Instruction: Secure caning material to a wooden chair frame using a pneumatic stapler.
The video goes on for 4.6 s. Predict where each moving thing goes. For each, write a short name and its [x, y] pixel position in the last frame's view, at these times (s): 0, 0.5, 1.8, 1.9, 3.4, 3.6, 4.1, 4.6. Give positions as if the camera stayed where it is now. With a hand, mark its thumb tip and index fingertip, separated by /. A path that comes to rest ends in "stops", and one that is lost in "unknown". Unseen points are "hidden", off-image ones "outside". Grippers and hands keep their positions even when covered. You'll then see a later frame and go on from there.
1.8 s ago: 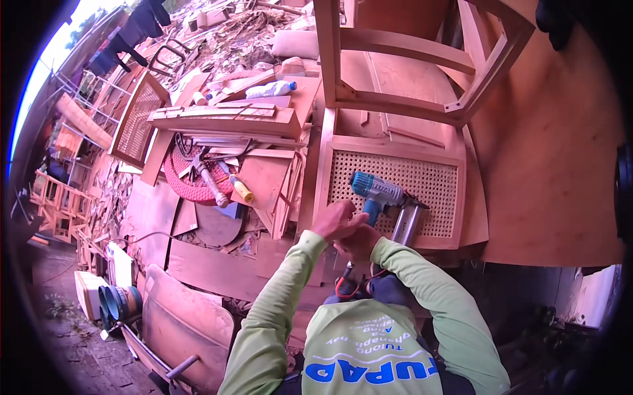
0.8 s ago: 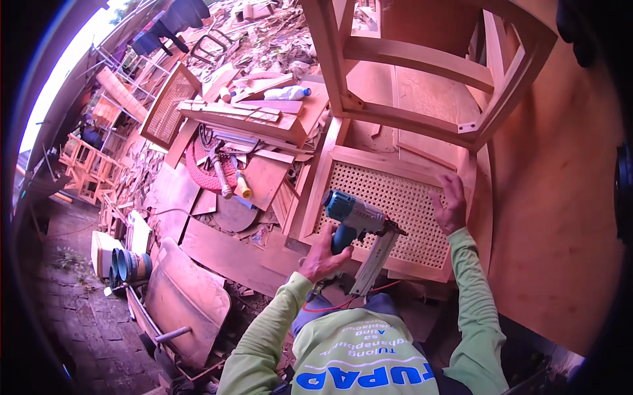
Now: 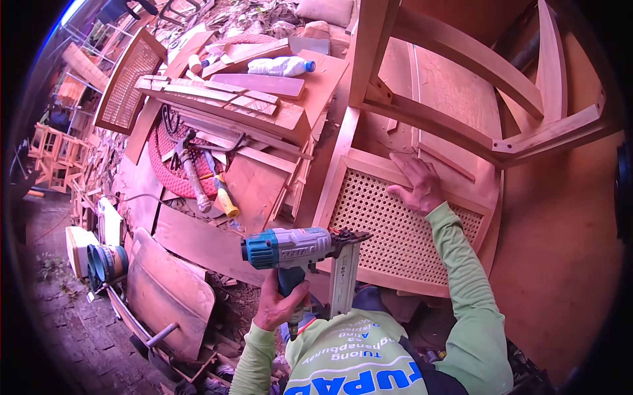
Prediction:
teal and silver pneumatic stapler: [302, 253] [282, 237] [292, 241] [289, 244] [338, 174] stops
left hand: [307, 284]/[297, 264] [295, 271]/[283, 249] [299, 270]/[291, 248] [297, 271]/[289, 249] [329, 205]/[319, 187] [327, 201]/[318, 179] [327, 200]/[322, 180] [324, 201]/[320, 184]
right hand: [390, 187]/[399, 153] [373, 178]/[387, 164] [361, 168]/[381, 162] [357, 167]/[377, 161] [374, 167]/[393, 163] [374, 168]/[393, 163] [371, 173]/[389, 148] [357, 171]/[373, 148]

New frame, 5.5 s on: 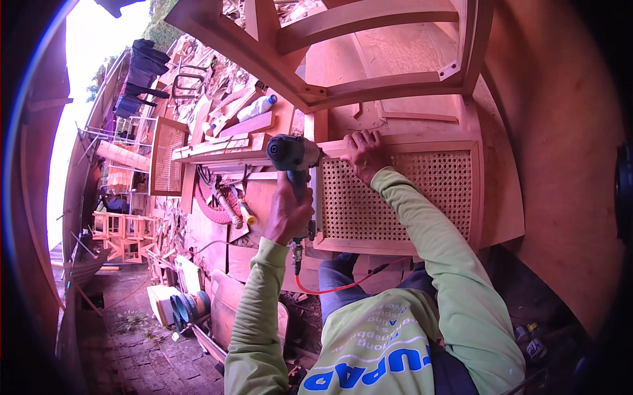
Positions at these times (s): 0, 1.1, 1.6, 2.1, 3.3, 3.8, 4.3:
teal and silver pneumatic stapler: [300, 162] [351, 185] [375, 182] [375, 181] [392, 190] [419, 136] [444, 137]
left hand: [303, 188]/[298, 173] [344, 207]/[344, 202] [369, 196]/[363, 198] [368, 198]/[351, 196] [390, 214]/[382, 210] [418, 172]/[408, 155] [435, 167]/[427, 138]
right hand: [340, 158]/[347, 135] [470, 169]/[492, 160] [460, 173]/[474, 169] [460, 172]/[476, 166] [459, 185]/[481, 169] [460, 181]/[477, 167] [460, 182]/[475, 163]

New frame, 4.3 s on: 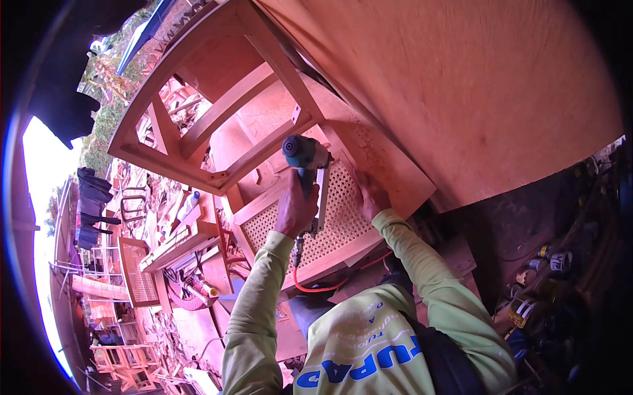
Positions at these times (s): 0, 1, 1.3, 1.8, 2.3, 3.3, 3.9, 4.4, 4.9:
teal and silver pneumatic stapler: [311, 162] [321, 148] [319, 148] [317, 147] [315, 148] [301, 157] [316, 151] [316, 158] [321, 157]
left hand: [315, 187]/[300, 169] [320, 179]/[308, 164] [319, 180]/[307, 164] [316, 179]/[306, 163] [312, 176]/[305, 156] [307, 186]/[297, 165] [325, 183]/[317, 163] [324, 187]/[313, 171] [327, 186]/[315, 166]
right hand: [356, 187]/[357, 165] [355, 189]/[357, 169] [355, 189]/[358, 170] [356, 189]/[358, 171] [356, 189]/[357, 171] [359, 175]/[365, 174] [365, 170]/[372, 168] [353, 181]/[364, 173] [355, 180]/[362, 173]

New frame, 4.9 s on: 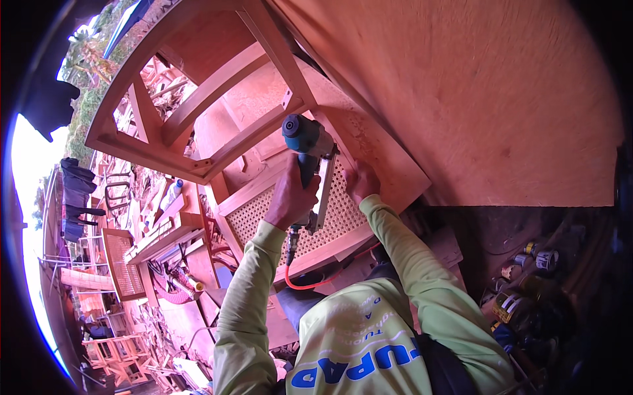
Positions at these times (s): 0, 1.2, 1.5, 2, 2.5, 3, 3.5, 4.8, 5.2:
teal and silver pneumatic stapler: [313, 146] [291, 163] [263, 219] [275, 246] [284, 243] [268, 222] [267, 225] [277, 225] [267, 232]
left hand: [318, 178]/[306, 156] [296, 192]/[286, 169] [278, 241]/[266, 227] [285, 271]/[276, 256] [289, 270]/[283, 252] [264, 241]/[267, 235] [268, 241]/[270, 237] [279, 240]/[280, 237] [271, 251]/[269, 240]
right hand: [346, 170]/[354, 163] [346, 172]/[358, 161] [347, 172]/[357, 162] [391, 227]/[391, 231] [356, 225]/[367, 234] [357, 192]/[376, 171] [360, 199]/[374, 185] [393, 203]/[401, 191] [354, 236]/[361, 241]

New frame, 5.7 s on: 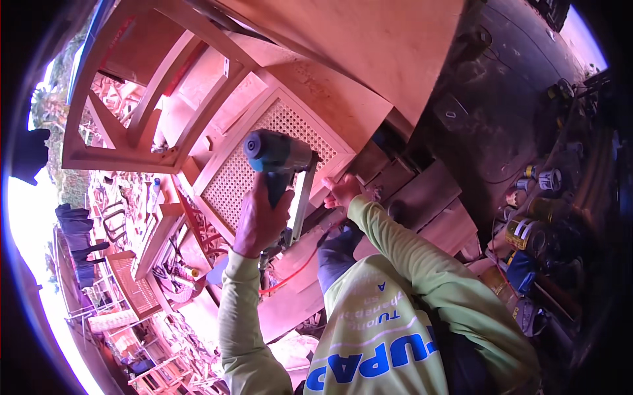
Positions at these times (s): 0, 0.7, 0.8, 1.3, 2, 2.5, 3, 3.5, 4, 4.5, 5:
teal and silver pneumatic stapler: [285, 162] [306, 151] [306, 148] [305, 149] [290, 144] [302, 144] [307, 150] [307, 150] [241, 213] [242, 227] [266, 133]
left hand: [289, 194]/[275, 171] [308, 182]/[298, 152] [307, 180]/[296, 151] [312, 183]/[296, 159] [299, 176]/[282, 146] [307, 176]/[289, 145] [310, 180]/[291, 147] [309, 179]/[295, 153] [255, 228]/[249, 221] [255, 242]/[252, 233] [275, 157]/[260, 142]
right hand: [322, 178]/[332, 182] [418, 223]/[422, 225] [434, 228]/[437, 231] [439, 230]/[442, 233] [438, 233]/[441, 234] [438, 235]/[441, 236] [434, 231]/[437, 232] [435, 229]/[438, 230] [393, 160]/[397, 154] [326, 133]/[341, 116] [325, 141]/[338, 133]

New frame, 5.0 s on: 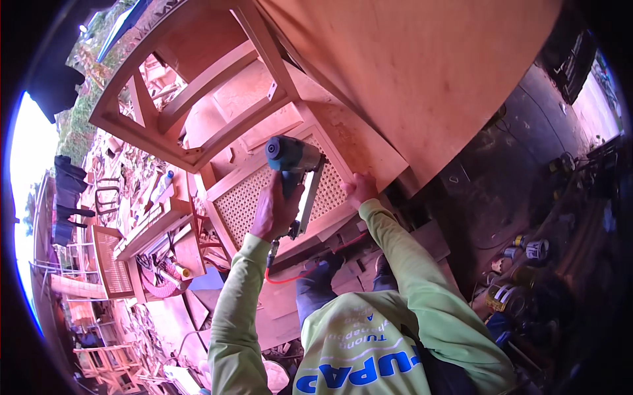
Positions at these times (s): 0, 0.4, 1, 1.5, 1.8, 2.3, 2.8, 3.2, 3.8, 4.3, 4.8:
teal and silver pneumatic stapler: [298, 163] [309, 160] [318, 156] [313, 159] [253, 195] [195, 264] [192, 252] [204, 233] [226, 245] [213, 272] [200, 258]
left hand: [301, 187]/[290, 169] [312, 185]/[300, 162] [314, 184]/[303, 155] [312, 186]/[301, 160] [265, 214]/[257, 207] [210, 275]/[201, 269] [203, 263]/[198, 257] [219, 248]/[209, 242] [246, 259]/[234, 254] [231, 280]/[223, 279] [216, 269]/[206, 266]
right hand: [341, 183]/[353, 178] [339, 185]/[349, 180] [338, 187]/[349, 179] [340, 186]/[349, 178] [344, 186]/[354, 173] [272, 170]/[262, 146] [272, 174]/[268, 152] [276, 169]/[270, 145] [268, 174]/[264, 153] [271, 171]/[266, 152] [267, 169]/[263, 149]

